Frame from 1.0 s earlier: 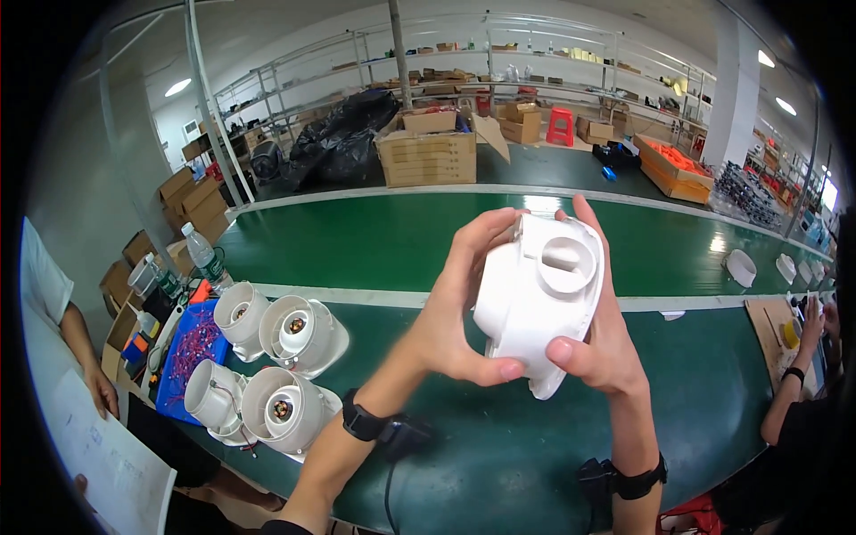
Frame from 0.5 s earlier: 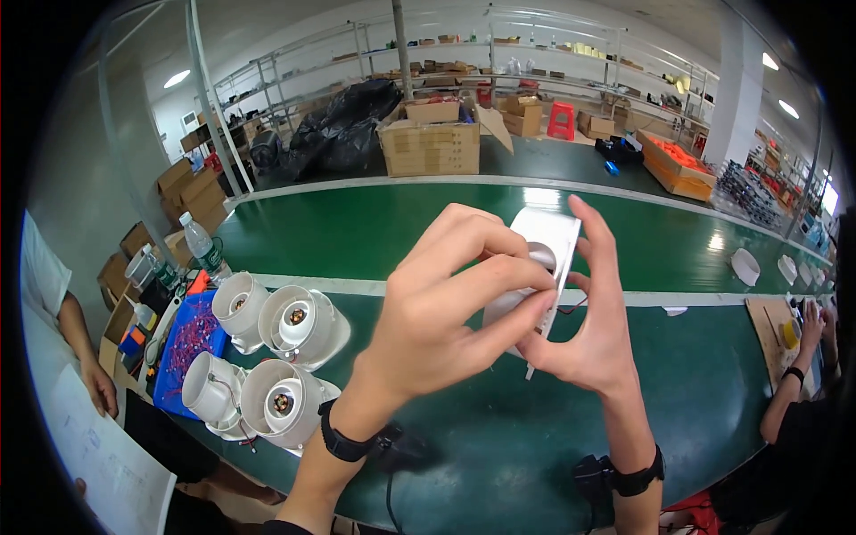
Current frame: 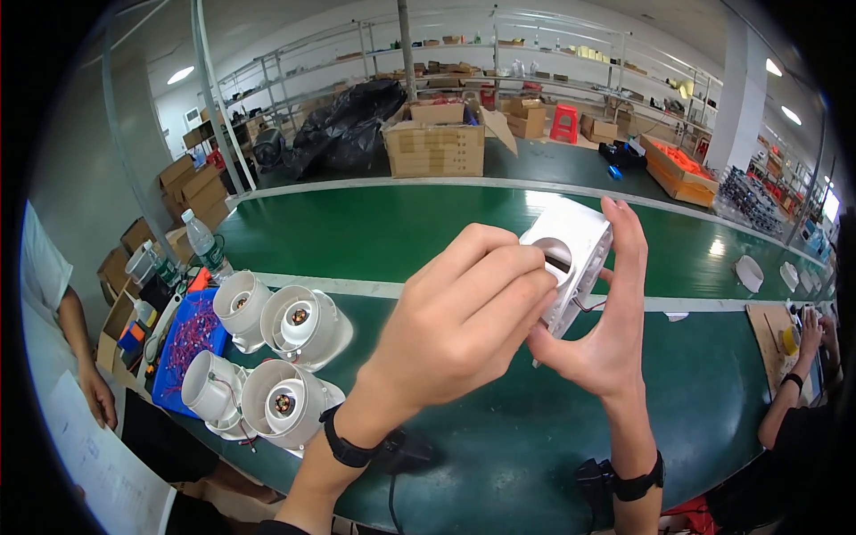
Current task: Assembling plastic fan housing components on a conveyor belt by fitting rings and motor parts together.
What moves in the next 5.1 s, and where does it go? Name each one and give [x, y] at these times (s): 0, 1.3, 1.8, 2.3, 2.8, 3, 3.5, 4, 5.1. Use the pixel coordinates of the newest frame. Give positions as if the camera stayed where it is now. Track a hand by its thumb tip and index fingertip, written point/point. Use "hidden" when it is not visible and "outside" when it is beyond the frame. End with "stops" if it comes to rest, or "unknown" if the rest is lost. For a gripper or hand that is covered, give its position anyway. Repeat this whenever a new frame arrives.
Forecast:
white plastic fan housing with side port: [563, 267] [548, 301] [552, 297] [534, 307] [526, 311] [530, 307] [561, 293] [591, 281] [637, 266]
left hand: [535, 298]/[543, 279] [502, 316]/[510, 305] [508, 313]/[517, 299] [488, 333]/[497, 317] [477, 329]/[488, 322] [482, 321]/[485, 314] [485, 308]/[483, 306] [500, 414]/[513, 358] [491, 455]/[520, 417]
right hand: [534, 317]/[609, 200] [540, 355]/[543, 250] [546, 352]/[557, 243] [533, 363]/[521, 266] [534, 363]/[515, 275] [536, 359]/[519, 270] [556, 339]/[567, 237] [585, 323]/[603, 221] [631, 302]/[669, 201]

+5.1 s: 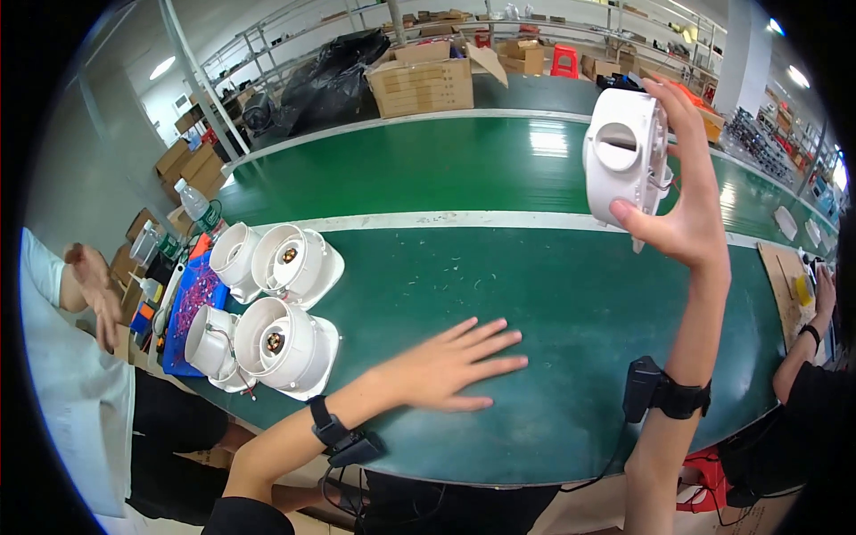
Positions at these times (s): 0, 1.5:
white plastic fan housing with side port: [625, 159] [580, 164]
left hand: [489, 386]/[518, 343] [452, 277]/[455, 232]
right hand: [623, 201]/[650, 88] [584, 201]/[609, 95]

